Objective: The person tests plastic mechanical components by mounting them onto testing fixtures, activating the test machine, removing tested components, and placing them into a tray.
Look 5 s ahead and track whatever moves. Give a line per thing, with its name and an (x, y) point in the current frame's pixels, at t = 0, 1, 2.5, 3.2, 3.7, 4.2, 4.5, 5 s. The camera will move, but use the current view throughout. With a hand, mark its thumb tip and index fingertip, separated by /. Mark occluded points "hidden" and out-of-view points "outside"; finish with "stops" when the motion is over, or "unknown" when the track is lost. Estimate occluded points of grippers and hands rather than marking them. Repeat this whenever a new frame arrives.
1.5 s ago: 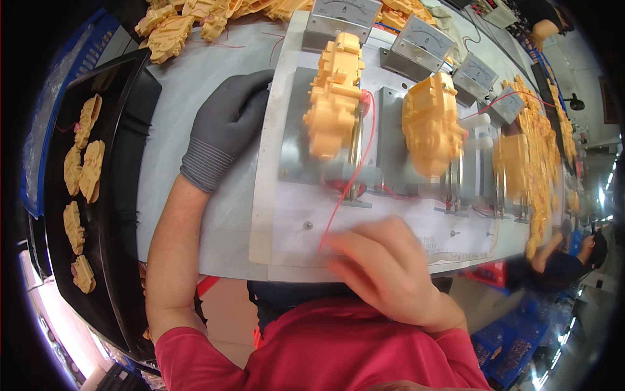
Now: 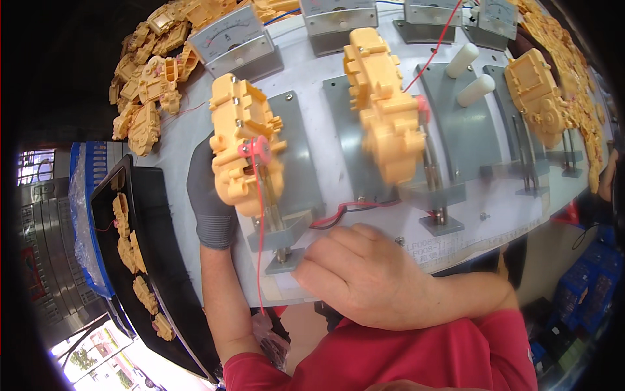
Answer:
yellow plastic gearbox with red wire: (244, 145) (244, 145) (244, 145) (244, 145) (247, 100) (173, 105) (442, 252) (504, 272)
left hand: (225, 163)/(216, 140) (216, 157)/(215, 143) (215, 139)/(211, 119) (158, 155)/(154, 108) (261, 133)/(222, 79) unknown
right hand: (322, 289)/(311, 277) (311, 274)/(300, 260) (313, 265)/(309, 259) (302, 255)/(307, 249) (294, 276)/(291, 242) (321, 337)/(338, 243) (479, 300)/(476, 253) (509, 269)/(515, 269)

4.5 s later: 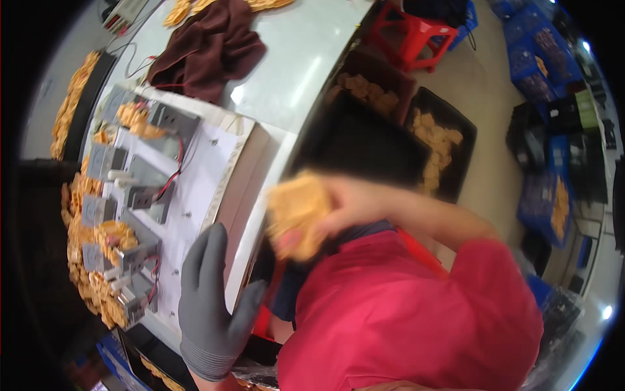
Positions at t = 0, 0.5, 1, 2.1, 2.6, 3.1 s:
yellow plastic gearbox with red wire: (299, 213) (437, 137) hidden hidden hidden hidden
left hand: (248, 291)/(209, 233) (225, 305)/(194, 260) (128, 312)/(98, 293) (118, 290)/(112, 273) (123, 286)/(119, 272) (132, 282)/(125, 274)
right hand: (314, 230)/(286, 198) (432, 133)/(440, 126) (257, 237)/(239, 230) (191, 272)/(188, 267) (195, 273)/(186, 269) (196, 264)/(182, 264)

